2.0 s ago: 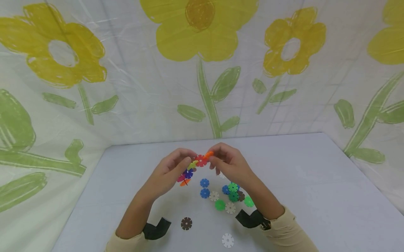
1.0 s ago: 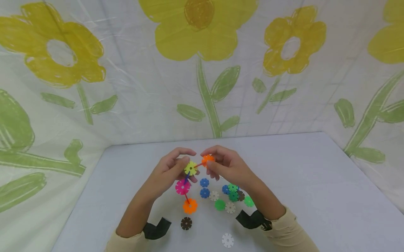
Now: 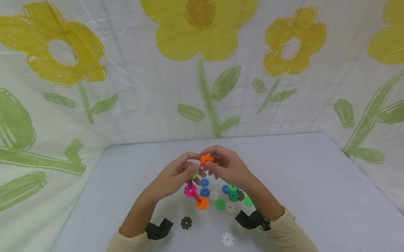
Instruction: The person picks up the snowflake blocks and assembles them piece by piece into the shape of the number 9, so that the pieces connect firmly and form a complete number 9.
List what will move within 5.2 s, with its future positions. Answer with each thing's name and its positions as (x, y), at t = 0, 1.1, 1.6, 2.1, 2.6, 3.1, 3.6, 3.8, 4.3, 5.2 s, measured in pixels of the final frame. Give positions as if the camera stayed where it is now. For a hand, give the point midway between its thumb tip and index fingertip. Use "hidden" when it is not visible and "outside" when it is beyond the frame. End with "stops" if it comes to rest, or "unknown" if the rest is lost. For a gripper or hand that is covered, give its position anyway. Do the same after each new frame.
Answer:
multicolored snowflake block chain: (194, 183) (190, 175) (189, 176) (194, 176) (194, 177) (194, 177) (193, 177) (196, 179) (198, 178) (192, 171)
light green snowflake block: (233, 188) (232, 186) (231, 176) (224, 165) (228, 175) stops
blue snowflake block: hidden hidden (233, 185) (233, 185) (233, 185) (232, 184) (216, 164) (214, 167) (212, 169) (208, 166)
right hand: (200, 161) (230, 185) (229, 180) (221, 170) (230, 180) (229, 182) (214, 161) (212, 162) (210, 166) (207, 160)

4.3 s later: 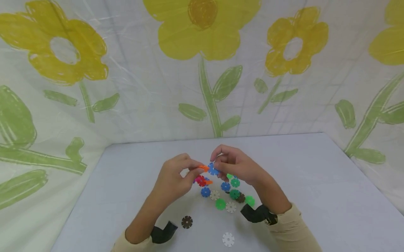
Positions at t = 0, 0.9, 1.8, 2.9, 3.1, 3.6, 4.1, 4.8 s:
multicolored snowflake block chain: (199, 178) (193, 170) (189, 177) (187, 177) (188, 178) (188, 180) (193, 182) (186, 180)
blue snowflake block: (213, 169) (209, 165) (197, 158) (193, 160) (194, 162) (195, 166) (198, 169) hidden
blue snowflake block: (205, 192) (205, 192) (205, 192) (206, 160) (206, 160) (204, 164) (206, 166) (193, 156)
left hand: (200, 171) (203, 166) (198, 160) (195, 160) (196, 162) (199, 168) (203, 170) (188, 158)
right hand: (211, 165) (208, 159) (201, 189) (201, 165) (202, 165) (203, 169) (205, 171) (221, 186)

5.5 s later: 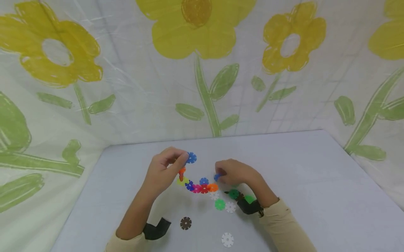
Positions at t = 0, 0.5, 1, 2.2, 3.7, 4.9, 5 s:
multicolored snowflake block chain: (186, 181) (192, 179) (198, 180) (198, 179) (190, 182) (196, 182) (197, 183)
blue snowflake block: hidden hidden hidden (191, 169) (180, 174) hidden hidden
blue snowflake block: (191, 157) (195, 159) (199, 165) (196, 168) (186, 172) stops
blue snowflake block: (218, 177) (209, 161) (208, 167) (202, 169) (193, 172) (193, 167) (193, 168)
blue snowflake block: (204, 181) (204, 181) (204, 181) (204, 181) (216, 184) (204, 163) (204, 163)
left hand: (185, 158) (190, 159) (193, 166) (201, 171) (193, 175) (196, 171) (196, 172)
right hand: (216, 179) (206, 160) (204, 166) (200, 163) (213, 185) (203, 169) (203, 168)

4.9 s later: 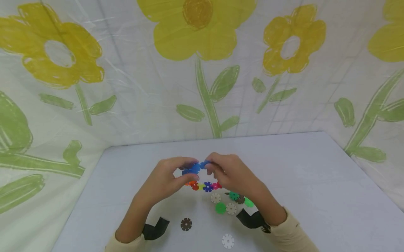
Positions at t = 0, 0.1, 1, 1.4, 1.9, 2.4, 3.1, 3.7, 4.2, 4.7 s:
multicolored snowflake block chain: (197, 183) (198, 184) (196, 185) (198, 187) (193, 190) (190, 183) (194, 182) (196, 183) (199, 181) (204, 178)
blue snowflake block: hidden hidden hidden hidden hidden (236, 174) (223, 160) (212, 171) (209, 173) (209, 170)
left hand: (197, 172) (197, 173) (198, 171) (200, 173) (198, 167) (196, 167) (194, 165) (197, 167) (197, 168) (207, 171)
right hand: (203, 170) (203, 169) (204, 170) (204, 171) (218, 168) (235, 176) (221, 162) (208, 171) (205, 172) (206, 166)

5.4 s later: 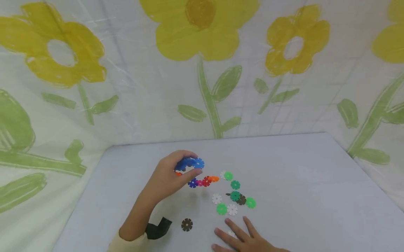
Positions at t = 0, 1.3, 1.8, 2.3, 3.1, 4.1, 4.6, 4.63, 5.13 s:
multicolored snowflake block chain: (192, 176) (193, 178) (195, 190) (200, 193) (204, 194) (201, 185) stops
blue snowflake block: (199, 164) (198, 163) (203, 165) (209, 172) (210, 172) (199, 169) (198, 168) (198, 168) hidden
blue snowflake block: hidden (251, 181) (228, 163) (218, 172) (219, 172) (206, 171) stops
brown snowflake block: (242, 200) (242, 200) (242, 200) hidden hidden (244, 185) (244, 185) (244, 185) (228, 169)
left hand: (196, 166) (196, 165) (200, 168) (206, 173) (209, 173) (202, 172) (201, 171) stops

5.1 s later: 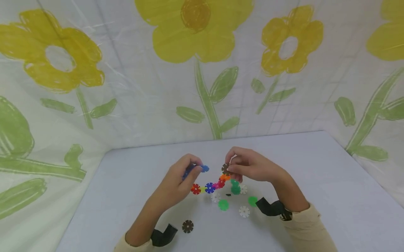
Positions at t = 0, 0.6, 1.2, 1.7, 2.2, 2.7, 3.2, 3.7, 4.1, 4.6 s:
multicolored snowflake block chain: (201, 185) (207, 188) (206, 186) (191, 182) (191, 181) (192, 181) (191, 182) (194, 184) (197, 183) (193, 184)
blue snowflake block: hidden hidden (202, 175) (182, 164) (180, 163) (182, 165) (183, 165) (188, 170) (191, 173) (184, 169)
blue snowflake block: (205, 169) (211, 175) (208, 175) (187, 163) (185, 162) (187, 162) (188, 164) (193, 168) (196, 171) (188, 167)
brown snowflake block: (227, 169) (220, 178) (215, 176) (194, 163) (193, 162) (195, 163) (195, 165) (200, 170) (203, 172) (195, 166)
brown snowflake block: (187, 226) (187, 226) (187, 226) (187, 226) (188, 226) (193, 237) (207, 179) (210, 172) (212, 173) (204, 165)
left hand: (200, 169) (206, 176) (208, 177) (195, 168) (193, 164) (195, 166) (195, 167) (201, 173) (206, 176) (198, 169)
right hand: (226, 169) (218, 175) (212, 173) (200, 193) (186, 227) (191, 236) (205, 185) (207, 176) (209, 177) (224, 164)

